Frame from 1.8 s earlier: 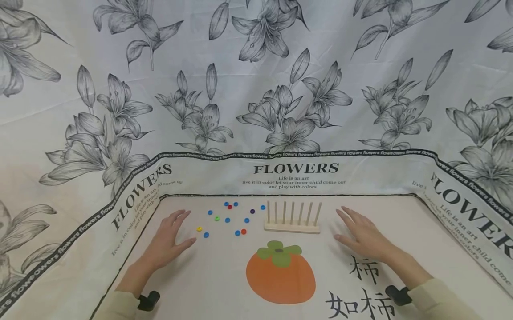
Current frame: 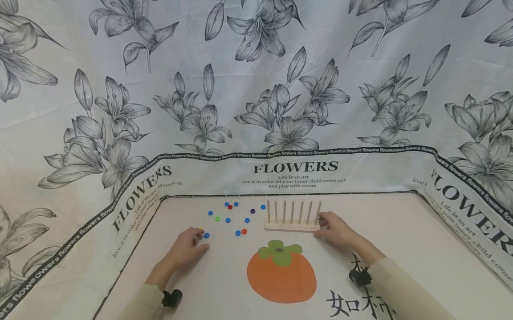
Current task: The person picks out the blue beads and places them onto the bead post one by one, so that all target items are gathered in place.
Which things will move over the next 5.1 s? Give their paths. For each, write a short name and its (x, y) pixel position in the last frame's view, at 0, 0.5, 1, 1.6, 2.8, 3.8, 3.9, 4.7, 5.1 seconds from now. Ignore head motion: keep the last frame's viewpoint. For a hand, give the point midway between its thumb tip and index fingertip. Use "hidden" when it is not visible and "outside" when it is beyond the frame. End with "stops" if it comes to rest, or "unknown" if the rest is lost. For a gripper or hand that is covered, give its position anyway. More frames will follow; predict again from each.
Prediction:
blue bead: (207, 236) (207, 236) (207, 235) (206, 237) (222, 230) (251, 228) (253, 228) (275, 224) (288, 221)
left hand: (215, 238) (216, 236) (216, 236) (216, 237) (234, 230) (263, 227) (264, 227) (286, 224) (297, 221)

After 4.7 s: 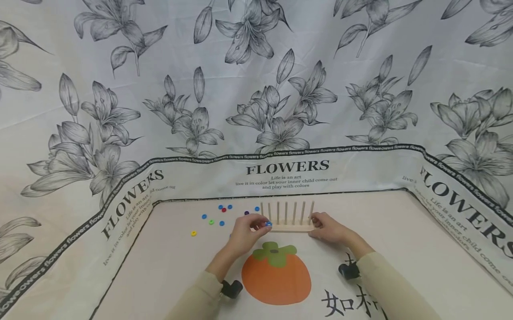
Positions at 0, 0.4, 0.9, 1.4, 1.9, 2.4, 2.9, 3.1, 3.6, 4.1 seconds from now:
blue bead: (269, 225) (281, 221) (297, 214) (312, 204) (312, 202) (312, 208) (311, 213) (310, 214) (309, 220) (308, 223)
left hand: (279, 225) (290, 221) (307, 214) (321, 204) (322, 200) (321, 204) (320, 211) (319, 212) (318, 221) (314, 226)

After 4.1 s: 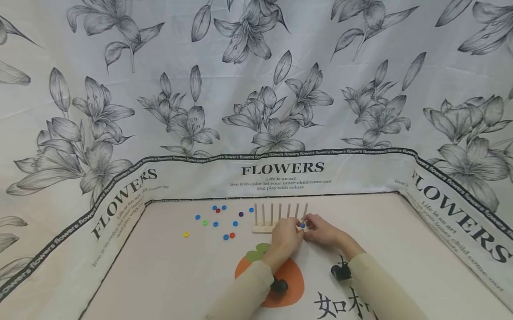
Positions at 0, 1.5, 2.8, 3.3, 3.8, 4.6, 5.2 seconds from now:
blue bead: (226, 236) (226, 236) (226, 236) (226, 237) (225, 232) (246, 229) (266, 226)
left hand: (308, 227) (239, 229) (237, 236) (235, 237) (236, 233) (256, 228) (277, 225)

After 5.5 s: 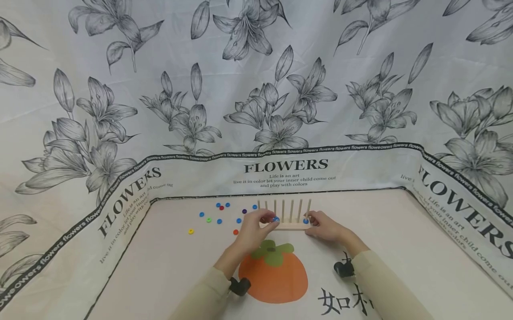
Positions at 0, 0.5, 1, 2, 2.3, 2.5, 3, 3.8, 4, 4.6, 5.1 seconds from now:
blue bead: (277, 220) (297, 212) (311, 202) (310, 203) (309, 207) (308, 208) (307, 213) hidden hidden (306, 219) (306, 219)
left hand: (287, 220) (306, 211) (320, 200) (318, 202) (317, 204) (317, 206) (316, 210) (315, 212) (315, 217) (297, 226) (265, 219)

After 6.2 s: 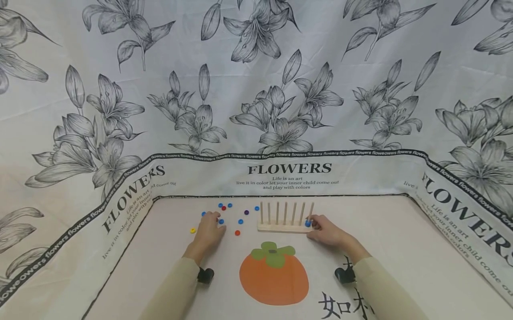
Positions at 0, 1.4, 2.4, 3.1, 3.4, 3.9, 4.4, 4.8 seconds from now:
blue bead: (221, 221) (226, 219) (256, 219) (278, 218) (285, 216) (302, 211) (312, 206) (313, 203)
left hand: (231, 220) (236, 217) (266, 218) (287, 219) (295, 216) (311, 211) (320, 204) (322, 202)

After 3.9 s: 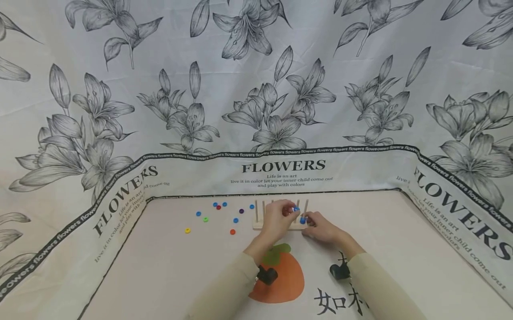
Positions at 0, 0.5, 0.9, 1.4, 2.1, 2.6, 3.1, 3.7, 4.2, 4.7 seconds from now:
blue bead: (297, 209) (306, 203) (307, 200) (308, 200) (307, 203) (306, 208) (304, 213) stops
left hand: (305, 209) (314, 202) (316, 199) (316, 199) (316, 201) (315, 206) (313, 213) (312, 217) (308, 216) (278, 212)

